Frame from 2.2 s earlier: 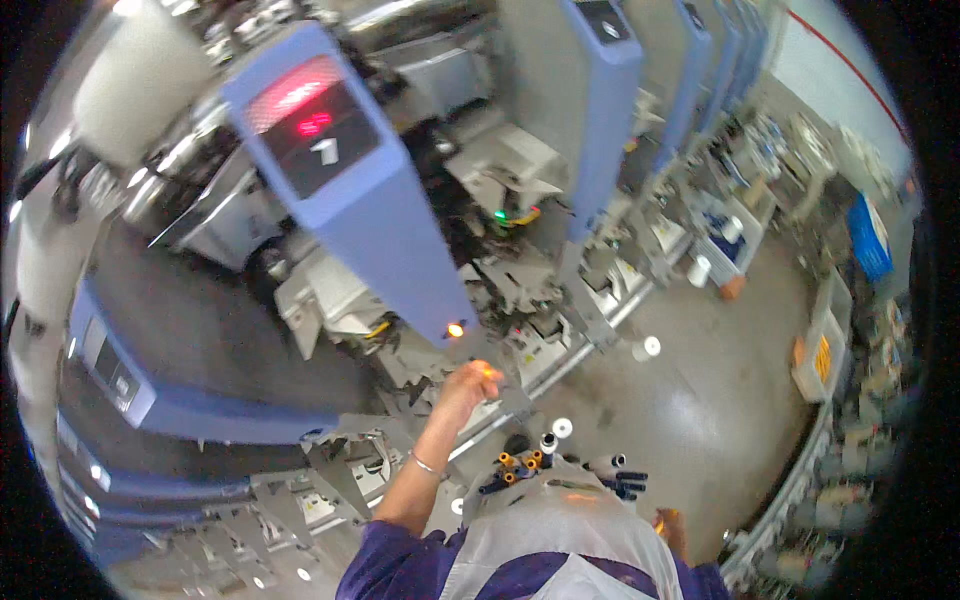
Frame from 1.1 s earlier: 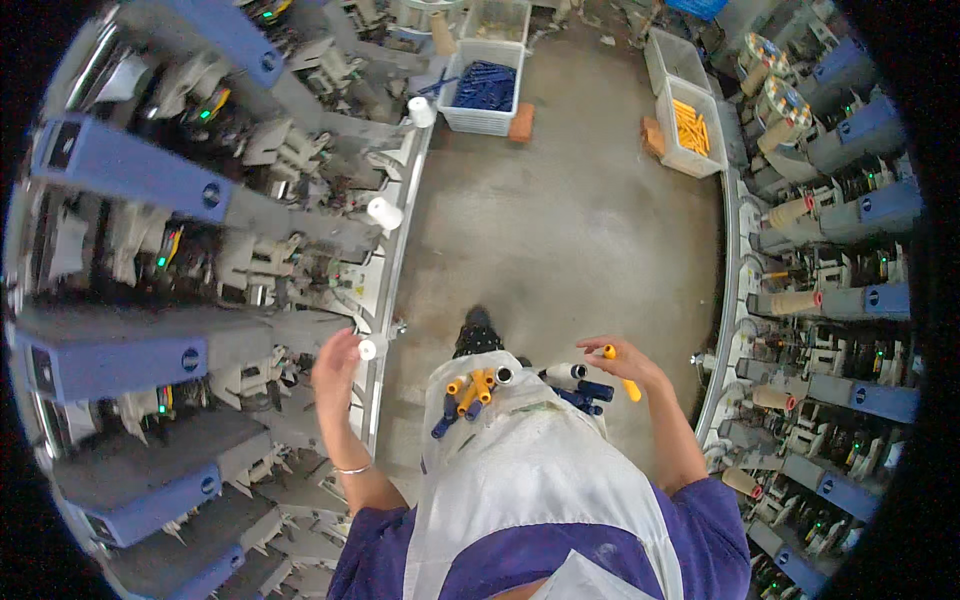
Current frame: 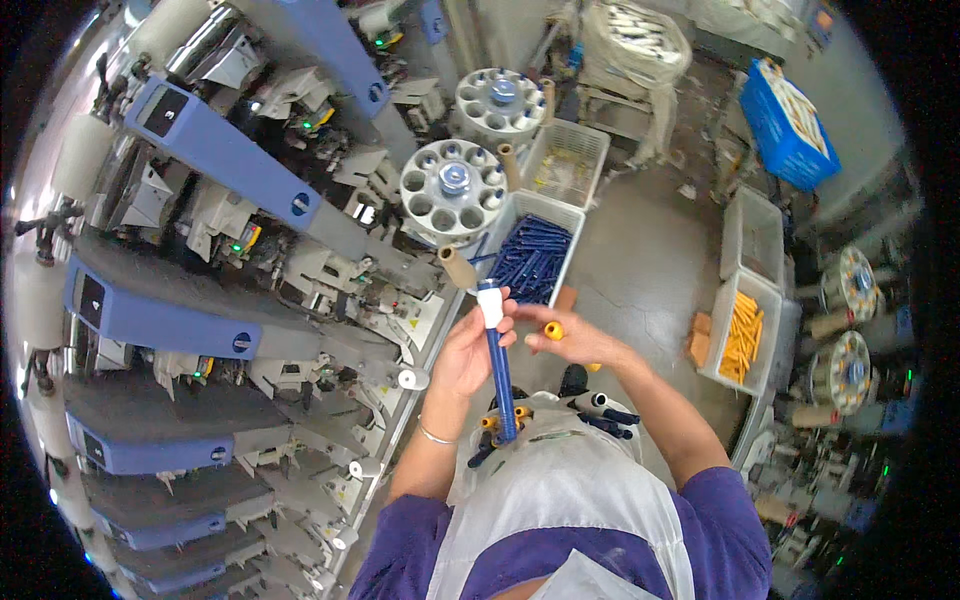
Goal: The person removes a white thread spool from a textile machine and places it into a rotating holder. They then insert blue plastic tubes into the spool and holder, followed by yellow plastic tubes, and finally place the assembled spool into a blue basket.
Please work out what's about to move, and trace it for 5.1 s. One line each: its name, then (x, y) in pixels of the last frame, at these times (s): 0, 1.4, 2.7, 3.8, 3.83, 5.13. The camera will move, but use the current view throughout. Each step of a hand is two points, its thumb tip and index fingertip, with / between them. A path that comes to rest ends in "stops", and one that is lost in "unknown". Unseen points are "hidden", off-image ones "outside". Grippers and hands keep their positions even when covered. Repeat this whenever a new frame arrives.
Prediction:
yellow plastic tube: (571, 346) (472, 156) (498, 156) (464, 156) (463, 159) (509, 137)
blue bobbin with a little white thread: (498, 360) (477, 222) (418, 267) (415, 189) stops
left hand: (472, 305)/(504, 290) (420, 188)/(454, 172) (389, 240)/(399, 242) (482, 249)/(476, 240) (488, 248)/(481, 240) (430, 187)/(437, 183)
right hand: (527, 343)/(516, 317) (462, 170)/(445, 169) (465, 182)/(464, 179) (435, 185)/(425, 182) (434, 189)/(423, 186) (502, 150)/(497, 155)

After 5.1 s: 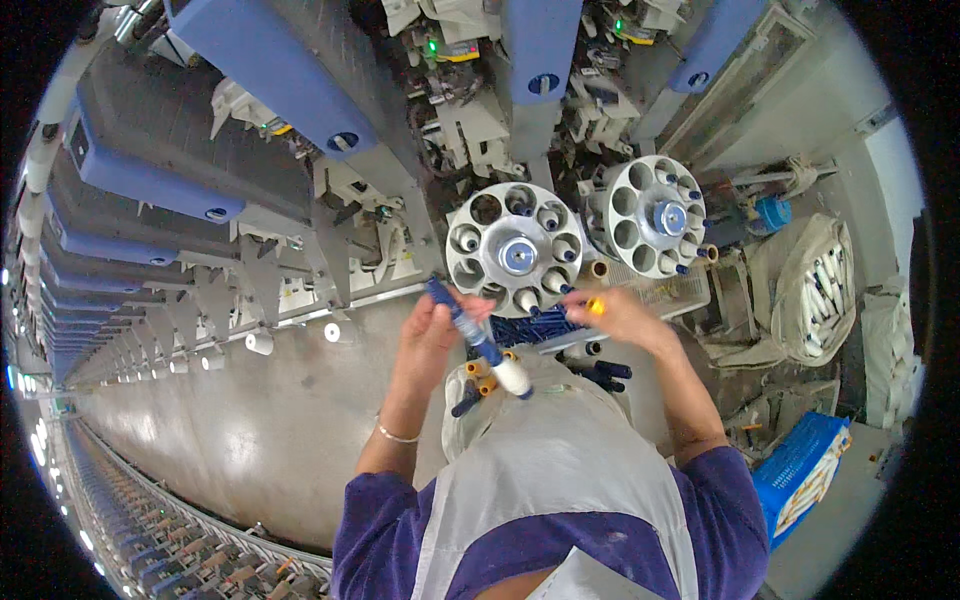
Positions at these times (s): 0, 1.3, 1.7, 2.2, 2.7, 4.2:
yellow plastic tube: (597, 307) (615, 331) (683, 320) (696, 320) (658, 299) (667, 343)
blue bobbin with white thread bands: (480, 339) (556, 314) (629, 326) (644, 329) (588, 314) (457, 235)
left hand: (442, 309)/(461, 299) (487, 264)/(485, 266) (283, 284)/(291, 282) (206, 364)/(211, 368) (449, 299)/(451, 256) (403, 220)/(424, 201)
right hand: (571, 315)/(568, 303) (577, 354)/(571, 343) (668, 350)/(638, 345) (672, 332)/(647, 337) (615, 310)/(600, 327) (647, 318)/(638, 325)

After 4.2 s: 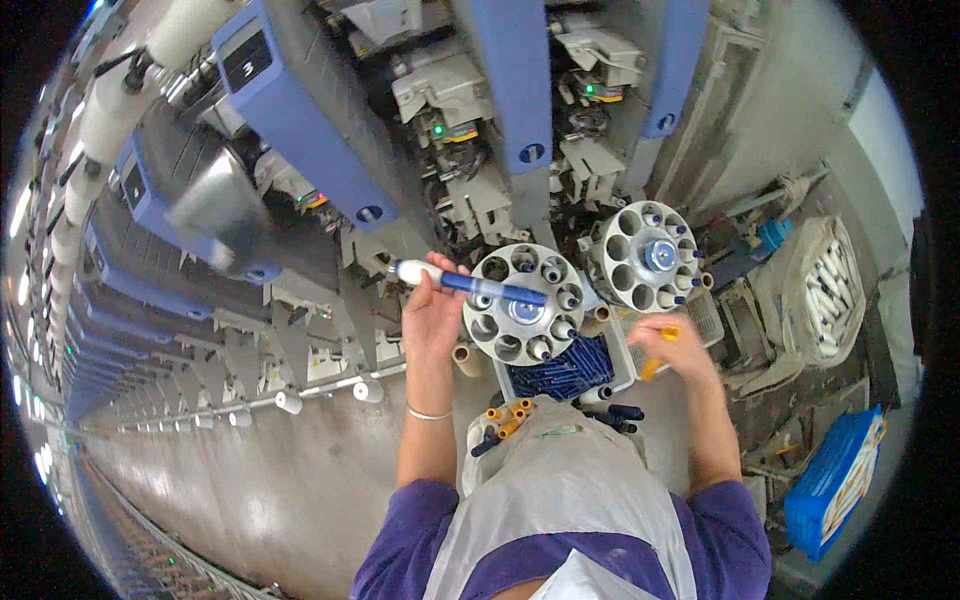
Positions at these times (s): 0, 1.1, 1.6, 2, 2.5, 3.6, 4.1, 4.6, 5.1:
yellow plastic tube: (658, 354) (751, 353) (619, 353) (619, 354) (706, 310) (640, 302) (674, 294) (554, 305) (591, 301)
blue bobbin with white thread bands: (468, 283) (547, 318) (529, 318) (545, 309) (535, 292) (507, 350) (392, 358) (448, 359) (487, 352)
left hand: (423, 272)/(440, 258) (494, 253)/(520, 250) (472, 263)/(492, 259) (477, 260)/(496, 257) (465, 247)/(483, 244) (462, 296)/(480, 297) (359, 338)/(377, 332) (420, 305)/(453, 302) (490, 330)/(494, 302)
right hand: (636, 334)/(631, 343) (743, 306)/(742, 297) (583, 351)/(578, 356) (609, 331)/(607, 345) (681, 298)/(680, 289) (603, 299)/(597, 307) (666, 250)/(658, 257) (515, 310)/(509, 309) (559, 278)/(551, 273)

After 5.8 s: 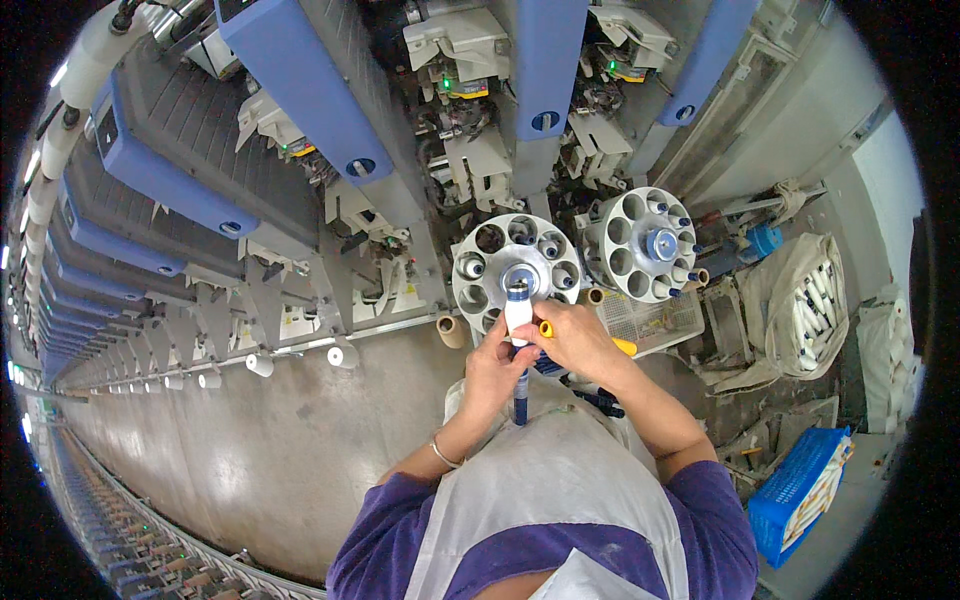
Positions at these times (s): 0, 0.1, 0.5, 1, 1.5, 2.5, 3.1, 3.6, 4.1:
yellow plastic tube: (588, 337) (586, 329) (591, 328) (697, 276) (592, 291) (587, 349) (649, 336) (655, 363) (659, 373)
blue bobbin with white thread bands: (519, 352) (520, 356) (512, 358) (405, 342) (411, 329) (514, 326) (497, 322) stops
left hand: (534, 350)/(510, 306) (538, 353)/(518, 305) (527, 345)/(534, 309) (386, 311)/(395, 298) (401, 299)/(424, 294) (526, 253)/(525, 265) (456, 332)/(457, 316) (502, 395)/(509, 372) (469, 416)/(475, 398)
right hand: (519, 329)/(532, 320) (522, 329)/(531, 324) (570, 313)/(571, 325) (721, 226)/(714, 236) (536, 284)/(532, 279) (517, 339)/(522, 333) (597, 307)/(596, 305) (602, 337)/(603, 332) (607, 346)/(609, 340)

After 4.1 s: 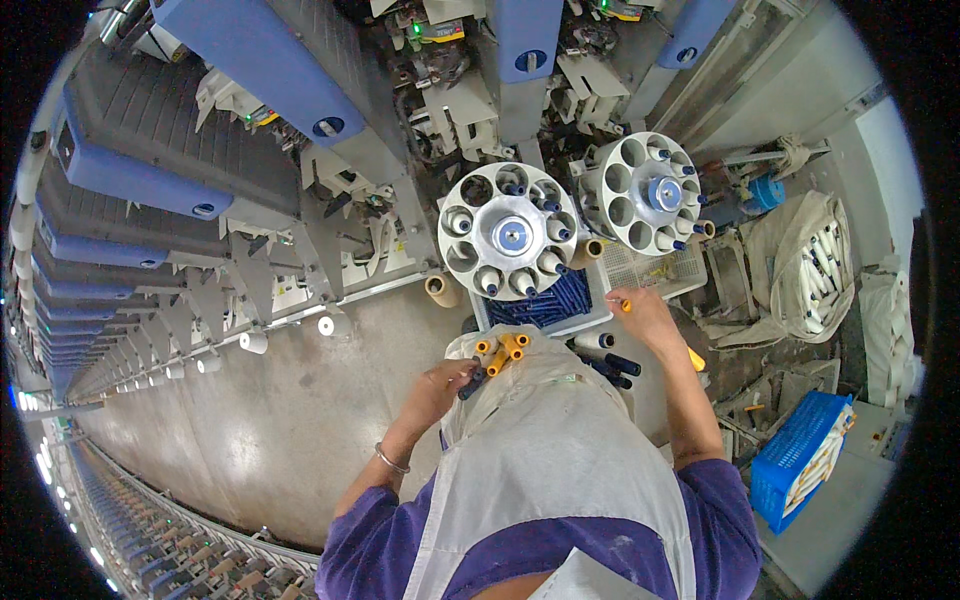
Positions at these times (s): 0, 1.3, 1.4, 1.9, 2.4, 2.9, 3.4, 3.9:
yellow plastic tube: (665, 334) (690, 381) (665, 380) (671, 328) (654, 328) (641, 290) (650, 298) (730, 293)
blue bobbin with white thread: (594, 340) (594, 340) (594, 340) (601, 306) (542, 271) (553, 300) (532, 327) (440, 303)
left hand: (464, 383)/(470, 364) (467, 386)/(485, 359) (476, 366)/(491, 338) (606, 321)/(616, 303) (489, 198)/(513, 198) (553, 242)/(547, 240) (536, 246)/(563, 260) (431, 259)/(456, 255)
right hand: (608, 305)/(611, 298) (622, 366)/(628, 350) (611, 368)/(616, 353) (646, 320)/(648, 306) (643, 302)/(637, 316) (544, 289)/(561, 273) (617, 289)/(618, 306) (788, 266)/(773, 280)

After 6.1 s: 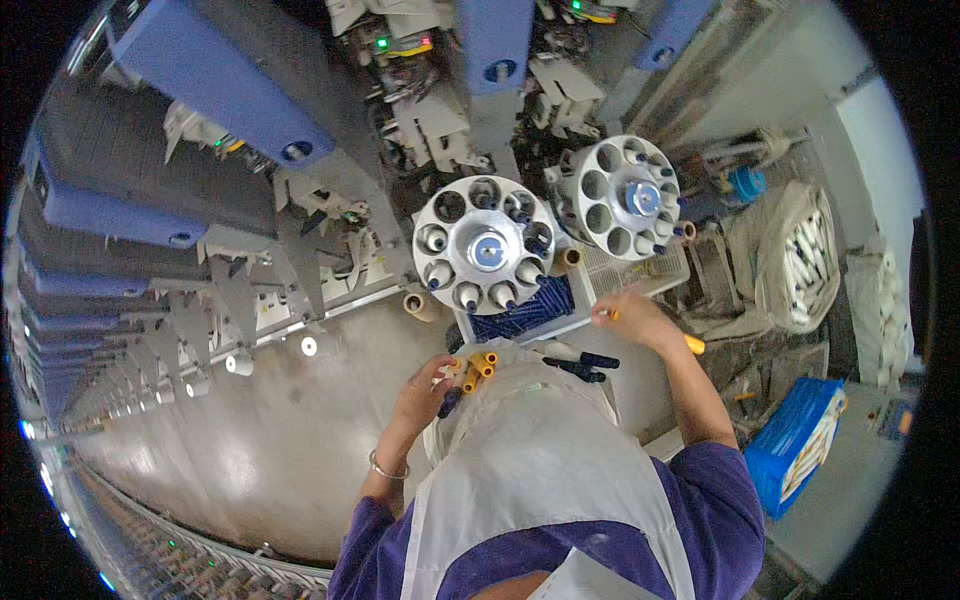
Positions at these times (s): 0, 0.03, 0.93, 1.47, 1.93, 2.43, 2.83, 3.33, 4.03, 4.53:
yellow plastic tube: (660, 330) (662, 344) (664, 319) (637, 332) (621, 346) (617, 356) (615, 331) (582, 347) (710, 262) (597, 235)
blue bobbin with thick white thread: hidden hidden (580, 309) (515, 301) (512, 292) (530, 329) (540, 353) (541, 367) (578, 361) (306, 331)
left hand: (448, 376)/(445, 357) (451, 379)/(448, 358) (571, 300)/(593, 309) (507, 298)/(527, 276) (515, 283)/(518, 272) (511, 286)/(544, 286) (534, 309)/(558, 300) (542, 325)/(556, 312) (602, 386)/(602, 357) (332, 315)/(329, 316)
right hand: (594, 308)/(591, 301) (597, 330)/(595, 321) (631, 260)/(619, 267) (593, 307)/(587, 314) (545, 371)/(551, 333) (544, 383)/(547, 369) (580, 334)/(577, 325) (547, 360)/(548, 357) (741, 200)/(734, 215) (563, 222)/(562, 219)

